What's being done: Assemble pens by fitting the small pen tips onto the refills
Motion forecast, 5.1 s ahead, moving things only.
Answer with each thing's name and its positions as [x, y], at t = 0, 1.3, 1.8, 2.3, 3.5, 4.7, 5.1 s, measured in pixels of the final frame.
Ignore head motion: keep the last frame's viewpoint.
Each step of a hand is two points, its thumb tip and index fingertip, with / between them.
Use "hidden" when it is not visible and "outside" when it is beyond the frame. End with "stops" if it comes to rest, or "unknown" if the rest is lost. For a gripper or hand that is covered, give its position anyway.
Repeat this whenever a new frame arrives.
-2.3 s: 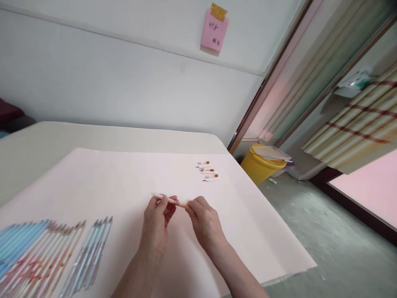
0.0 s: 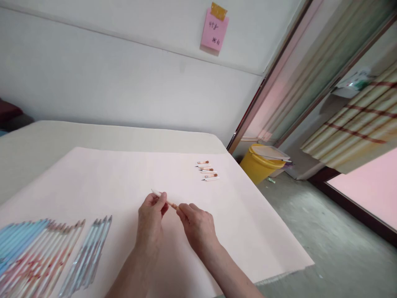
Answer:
white and orange pen with brown end: [173, 205] [171, 209] [171, 208] [171, 209] [168, 204] [166, 202] [174, 203]
left hand: [166, 193]/[166, 198] [167, 193]/[166, 198] [166, 193]/[166, 197] [165, 193]/[164, 191] [162, 194]/[157, 188] [159, 193]/[152, 189] [170, 196]/[164, 189]
right hand: [183, 210]/[183, 217] [177, 212]/[179, 224] [177, 212]/[178, 223] [176, 211]/[178, 225] [188, 201]/[181, 209] [185, 204]/[182, 205] [177, 213]/[178, 209]

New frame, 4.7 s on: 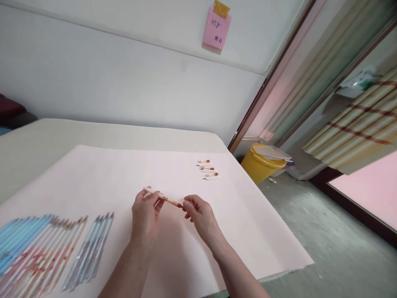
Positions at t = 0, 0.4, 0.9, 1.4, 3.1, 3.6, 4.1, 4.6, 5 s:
white and orange pen with brown end: [167, 199] [175, 201] [177, 203] [175, 205] [103, 254] [98, 255] [116, 220] stops
left hand: [160, 191]/[154, 187] [171, 193]/[165, 187] [173, 193]/[169, 190] [171, 193]/[165, 189] [186, 234]/[195, 236] [183, 232]/[191, 235] [180, 223]/[188, 229] [183, 214]/[190, 212] [187, 219]/[191, 219]
right hand: [186, 202]/[182, 203] [178, 210]/[179, 207] [181, 207]/[180, 214] [180, 203]/[179, 218] [110, 252]/[104, 240] [109, 253]/[103, 239] [119, 239]/[116, 226] unknown

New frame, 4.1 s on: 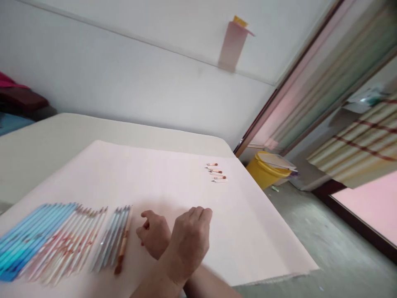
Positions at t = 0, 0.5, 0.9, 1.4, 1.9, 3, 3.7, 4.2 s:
left hand: [201, 218]/[209, 224] [203, 211]/[209, 210] [203, 217]/[206, 217] [203, 227]/[203, 224] [204, 224]/[203, 220] [202, 225]/[202, 220] [200, 224]/[201, 220] [198, 225]/[201, 221]

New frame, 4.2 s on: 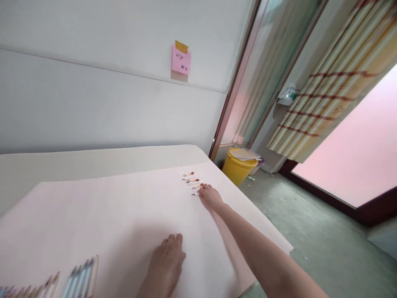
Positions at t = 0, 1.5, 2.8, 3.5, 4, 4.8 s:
thin white pen refill: [198, 194] [173, 216] [167, 223] [164, 222] stops
left hand: [178, 253]/[182, 245] [154, 222]/[152, 222] [156, 220]/[154, 220] [162, 220]/[162, 221] [157, 217]/[158, 220] [159, 219]/[160, 221]
right hand: [202, 194]/[200, 194] [184, 218]/[178, 220] [178, 222]/[174, 226] [173, 217]/[172, 209] [176, 222]/[174, 225] [174, 222]/[172, 226]

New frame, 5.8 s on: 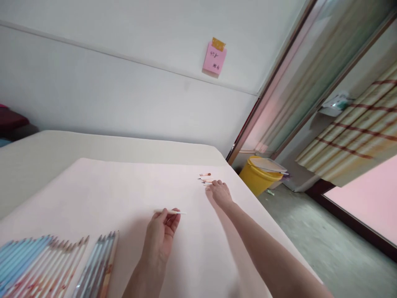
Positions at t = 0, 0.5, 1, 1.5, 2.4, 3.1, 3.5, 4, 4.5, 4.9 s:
white pen tip section: [164, 211] [164, 211] [163, 211] [163, 211] [162, 210] [156, 207] [164, 205] [170, 208] [177, 210] [179, 210]
thin white pen refill: [174, 212] [174, 212] [174, 212] [173, 212] [173, 211] [167, 210] [175, 213] [181, 216] hidden hidden
orange pen barrel with brown end: [212, 183] [212, 183] hidden hidden [202, 190] [194, 219] [193, 226] stops
left hand: [168, 209]/[168, 210] [168, 209]/[167, 210] [167, 209]/[166, 210] [166, 208]/[164, 210] [166, 207]/[164, 210] [160, 204]/[159, 207] [168, 201]/[167, 205] [172, 203]/[171, 208] [181, 208]/[181, 211] [182, 208]/[183, 211]
right hand: [214, 189]/[210, 189] [208, 189]/[208, 190] [206, 190]/[206, 191] [202, 191]/[202, 192] [201, 191]/[201, 192] [191, 214]/[191, 215] [189, 218]/[190, 220] [195, 222]/[194, 222] stops

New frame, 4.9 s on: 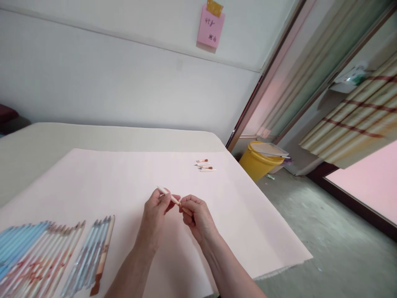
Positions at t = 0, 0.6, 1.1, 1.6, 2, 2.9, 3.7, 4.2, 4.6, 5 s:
orange pen barrel with brown end: [185, 210] [185, 212] [185, 211] [184, 216] [181, 209] [181, 213] [179, 209] [179, 210] [182, 215] [177, 208]
left hand: [171, 193]/[172, 196] [173, 194]/[176, 194] [174, 194]/[181, 194] [172, 194]/[177, 195] [171, 192]/[174, 198] [172, 194]/[175, 196] [170, 192]/[174, 196] [171, 192]/[175, 195] [171, 193]/[176, 193] [172, 192]/[174, 198]
right hand: [183, 205]/[185, 206] [183, 203]/[183, 208] [181, 200]/[180, 211] [181, 201]/[180, 214] [176, 202]/[179, 217] [178, 202]/[176, 214] [177, 201]/[174, 213] [178, 201]/[177, 214] [181, 199]/[174, 210] [177, 201]/[174, 214]

